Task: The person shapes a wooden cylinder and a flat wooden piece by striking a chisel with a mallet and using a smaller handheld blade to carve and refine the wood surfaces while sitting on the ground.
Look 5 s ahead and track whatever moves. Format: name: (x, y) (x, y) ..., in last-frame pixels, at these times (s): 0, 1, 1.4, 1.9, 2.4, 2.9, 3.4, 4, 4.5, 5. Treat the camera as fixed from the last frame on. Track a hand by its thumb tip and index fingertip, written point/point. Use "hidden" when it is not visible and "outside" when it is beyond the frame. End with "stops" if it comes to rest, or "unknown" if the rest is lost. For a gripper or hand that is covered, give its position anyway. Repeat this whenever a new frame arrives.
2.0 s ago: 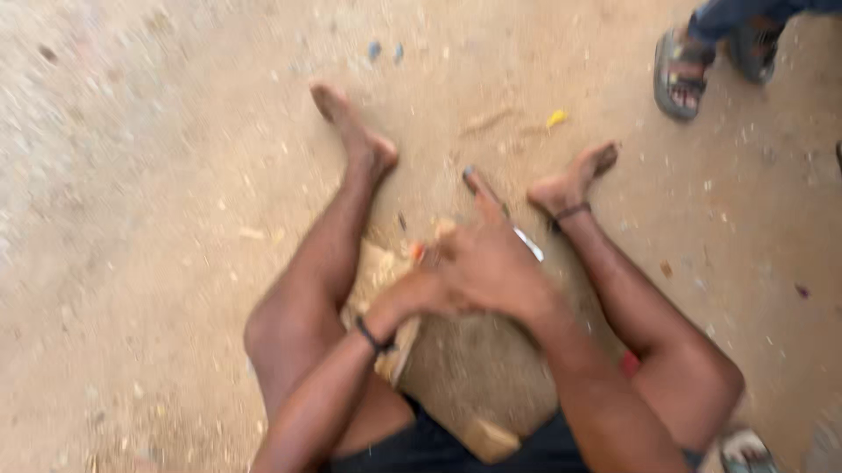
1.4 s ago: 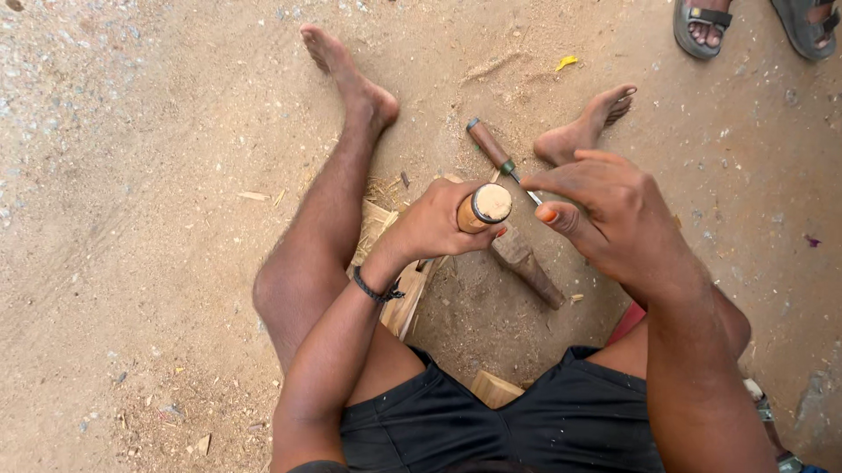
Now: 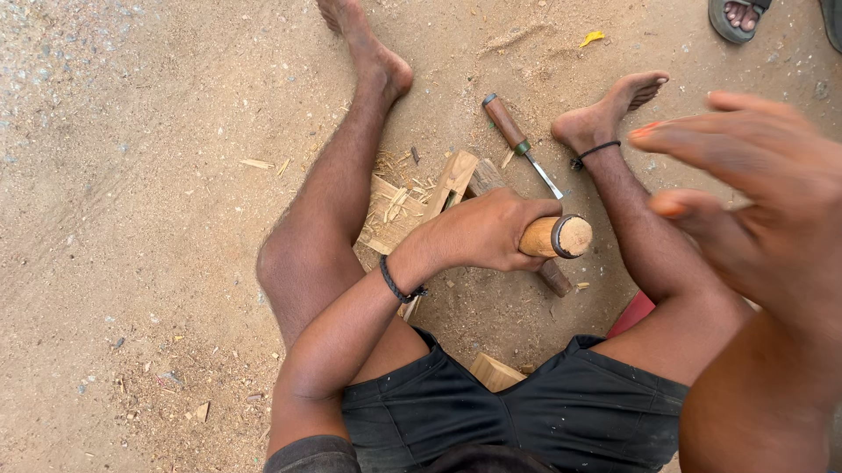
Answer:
large chisel with metal-ringed wooden handle: (546, 238) (500, 235) (485, 234) (477, 222) (468, 223) (461, 223) (453, 223) (417, 188) (457, 203) (496, 211)
left hand: (546, 263)/(555, 230) (529, 251)/(535, 222) (484, 256)/(492, 226) (483, 262)/(483, 232) (482, 251)/(488, 222) (477, 265)/(483, 234) (478, 245)/(466, 232) (460, 196)/(449, 187) (487, 223)/(469, 208) (510, 241)/(508, 207)
right hand: (638, 165)/(639, 124) (466, 179)/(486, 185) (489, 167)/(484, 176) (667, 61)/(643, 66) (403, 199)/(439, 196) (400, 215)/(425, 213) (559, 186)/(501, 202) (491, 253)/(490, 245) outside (811, 204)/(795, 74)

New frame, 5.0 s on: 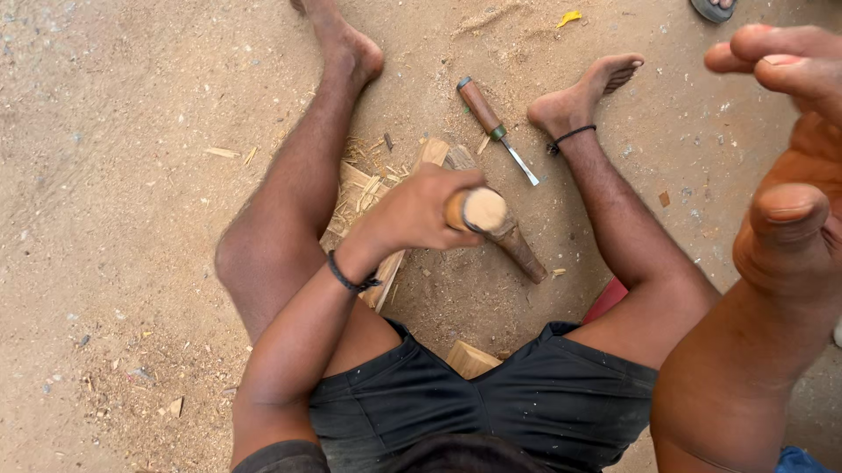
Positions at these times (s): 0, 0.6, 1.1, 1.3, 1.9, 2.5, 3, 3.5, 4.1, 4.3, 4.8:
large chisel with metal-ringed wooden handle: (471, 210) (470, 218) (469, 224) (469, 225) (467, 227) (465, 230) hidden hidden hidden hidden (388, 198)
left hand: (486, 242)/(483, 206) (486, 263)/(495, 217) (478, 254)/(491, 212) (485, 220)/(501, 177) (460, 220)/(469, 187) (468, 258)/(472, 223) (472, 271)/(476, 237) (470, 264)/(480, 227) (454, 247)/(458, 217) (448, 238)/(446, 215) (429, 216)/(411, 204)
right hand: (784, 225)/(774, 79) (415, 178)/(426, 160) (466, 169)/(480, 164) (383, 191)/(415, 183) (401, 186)/(404, 188) (532, 225)/(510, 144) (410, 215)/(444, 200) (392, 223)/(445, 221) (358, 199)/(411, 210) (386, 229)/(383, 199) (625, 229)/(563, 217)

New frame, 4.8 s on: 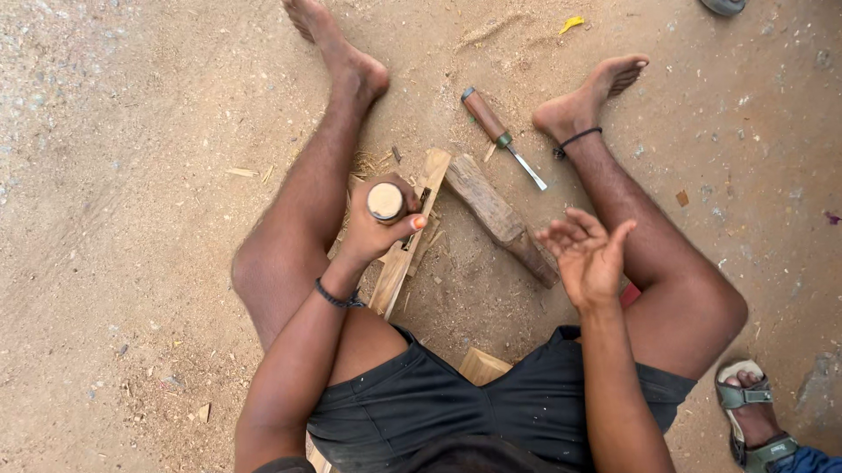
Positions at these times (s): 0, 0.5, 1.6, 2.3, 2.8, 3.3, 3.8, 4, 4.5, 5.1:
large chisel with metal-ringed wooden handle: (385, 204) (342, 175) (466, 219) (455, 216) (448, 213) (446, 199) (464, 235) (472, 240) (455, 226) (417, 226)
left hand: (427, 219)/(409, 208) (390, 178)/(371, 161) (477, 243)/(472, 210) (475, 237)/(486, 202) (459, 239)/(454, 214) (470, 224)/(460, 203) (474, 260)/(468, 228) (473, 260)/(478, 225) (463, 260)/(460, 221) (469, 243)/(476, 219)
right hand: (631, 223)/(567, 214) (536, 238)/(517, 234) (584, 109)/(628, 85) (418, 201)/(440, 201) (390, 146)/(389, 110) (502, 196)/(489, 157) (595, 238)/(566, 158) (504, 234)/(491, 203) (420, 197)/(407, 159) (410, 207)/(420, 169)

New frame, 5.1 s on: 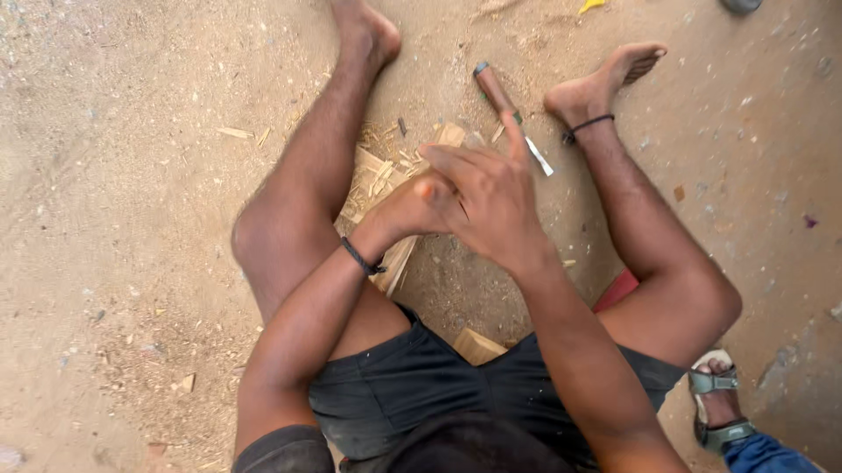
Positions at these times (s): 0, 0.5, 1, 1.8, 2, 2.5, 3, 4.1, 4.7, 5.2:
large chisel with metal-ringed wooden handle: (424, 223) (393, 222) (356, 159) (446, 205) (473, 214) (474, 212) (476, 209) (470, 215) (484, 217) (456, 220)
left hand: (474, 242)/(482, 219) (431, 238)/(417, 224) (416, 176)/(399, 158) (472, 219)/(462, 202) (486, 237)/(485, 206) (488, 240)/(493, 205) (486, 237)/(485, 203) (483, 236)/(482, 206) (486, 237)/(487, 204) (464, 241)/(464, 210)
right hand: (432, 199)/(437, 165) (549, 218)/(494, 219) (478, 262)/(473, 258) (505, 271)/(507, 264) (558, 230)/(560, 221) (413, 175)/(438, 168) (429, 176)/(442, 184) (612, 146)/(582, 119) (509, 212)/(508, 210) (530, 142)/(519, 138)

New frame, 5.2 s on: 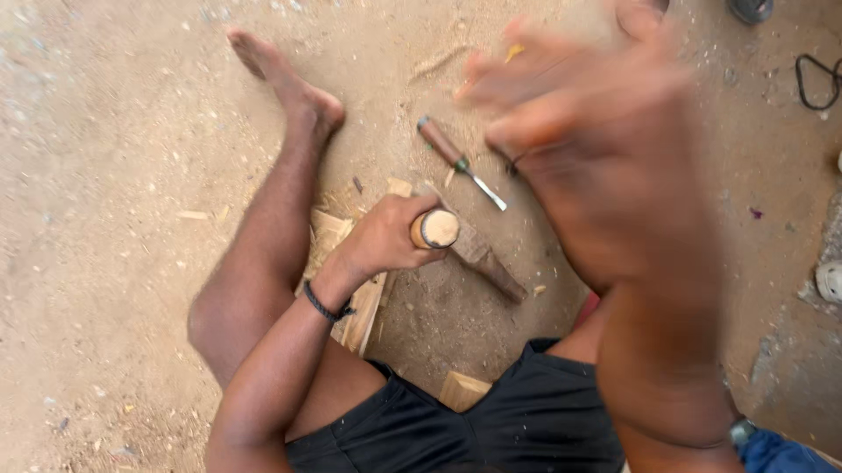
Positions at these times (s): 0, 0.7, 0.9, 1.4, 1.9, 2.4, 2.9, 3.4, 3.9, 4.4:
large chisel with metal-ringed wooden handle: (432, 230) (441, 203) (444, 200) (446, 195) (434, 205) (423, 215) (451, 234) (419, 239) hidden hidden
left hand: (442, 250)/(438, 220) (449, 228)/(447, 203) (458, 221)/(460, 193) (451, 222)/(448, 203) (434, 224)/(434, 186) (449, 229)/(442, 210) (468, 253)/(464, 235) (437, 253)/(433, 226) (435, 254)/(443, 213) (440, 224)/(438, 191)
right hand: (482, 145)/(475, 144) (477, 191)/(463, 163) (464, 148)/(475, 154) (483, 130)/(473, 136) (342, 174)/(397, 185) (444, 207)/(408, 191) (582, 253)/(571, 251) (587, 238)/(579, 238) (325, 213)/(385, 205) (295, 203)/(361, 190)

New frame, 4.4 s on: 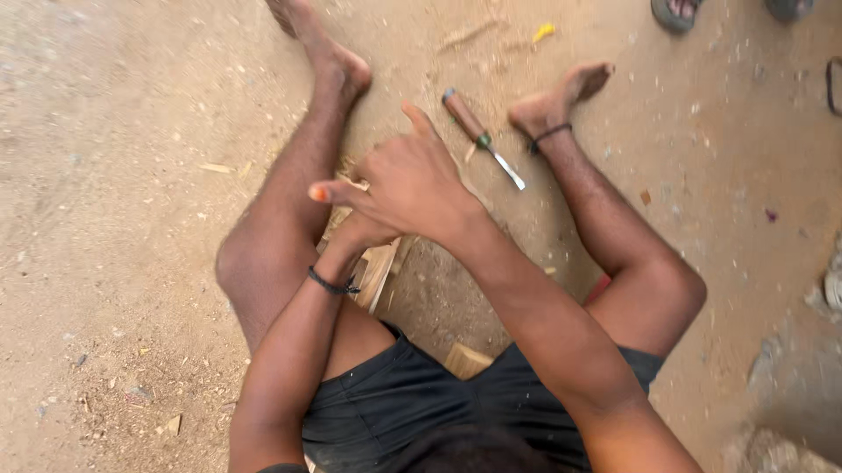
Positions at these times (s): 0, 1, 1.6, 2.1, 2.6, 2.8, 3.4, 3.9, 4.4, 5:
large chisel with metal-ringed wooden handle: hidden (300, 172) (424, 204) (413, 203) (401, 202) (397, 183) (458, 215) (466, 207) (465, 219) (455, 207)
left hand: (441, 197)/(439, 163) (337, 176)/(324, 166) (447, 214)/(438, 195) (450, 218)/(449, 177) (433, 229)/(419, 213) (431, 197)/(413, 184) (466, 228)/(462, 195) (477, 229)/(474, 195) (465, 248)/(466, 210) (466, 233)/(464, 201)
right hand: (296, 170)/(364, 159) (568, 239)/(549, 245) (513, 227)/(509, 227) (342, 171)/(420, 159) (508, 247)/(499, 210) (553, 230)/(552, 208) (561, 221)/(568, 153) (532, 199)/(535, 102) (411, 163)/(426, 154) (592, 173)/(543, 128)

